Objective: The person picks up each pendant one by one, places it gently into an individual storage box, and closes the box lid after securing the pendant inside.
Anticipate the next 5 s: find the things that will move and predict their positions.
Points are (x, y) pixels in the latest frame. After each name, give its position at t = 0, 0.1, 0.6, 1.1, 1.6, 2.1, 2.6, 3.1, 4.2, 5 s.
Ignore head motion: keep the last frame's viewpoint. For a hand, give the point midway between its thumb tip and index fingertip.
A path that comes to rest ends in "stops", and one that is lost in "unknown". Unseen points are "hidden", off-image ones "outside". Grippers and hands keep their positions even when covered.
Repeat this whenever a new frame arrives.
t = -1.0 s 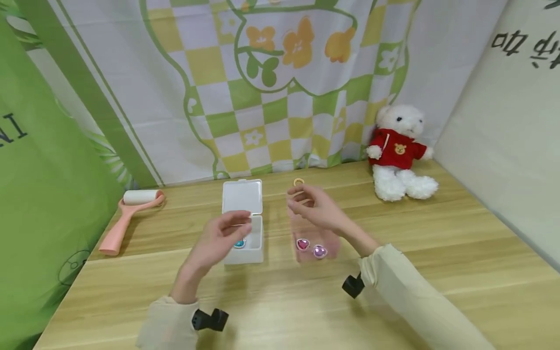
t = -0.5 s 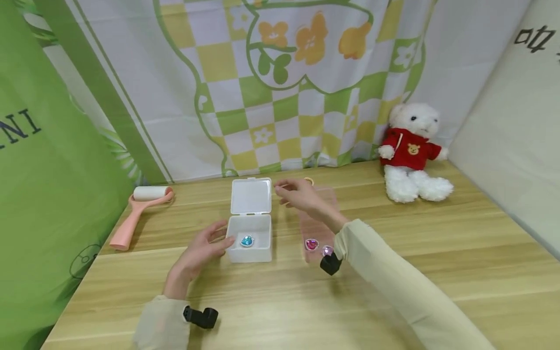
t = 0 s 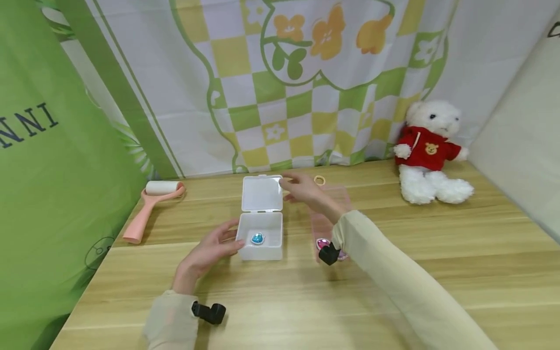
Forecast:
white plastic box with hinged lid: (262, 220) (261, 220) (259, 224) (258, 237) stops
left hand: (248, 230) (247, 231) (248, 230) (236, 220) (242, 230) (244, 233) (244, 234) (239, 212) (323, 231) (321, 232)
right hand: (285, 177) (283, 177) (279, 187) (282, 233) (280, 235) (280, 237) (279, 236) (296, 228) (362, 202) (348, 186)

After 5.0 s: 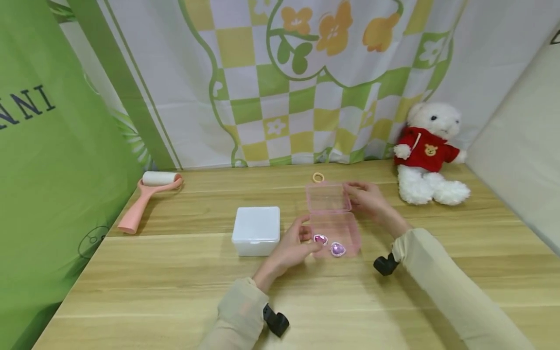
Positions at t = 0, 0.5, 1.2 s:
translucent pink box with hinged lid: (333, 220) (333, 218) (334, 232)
right hand: (348, 184) (354, 178) (360, 229)

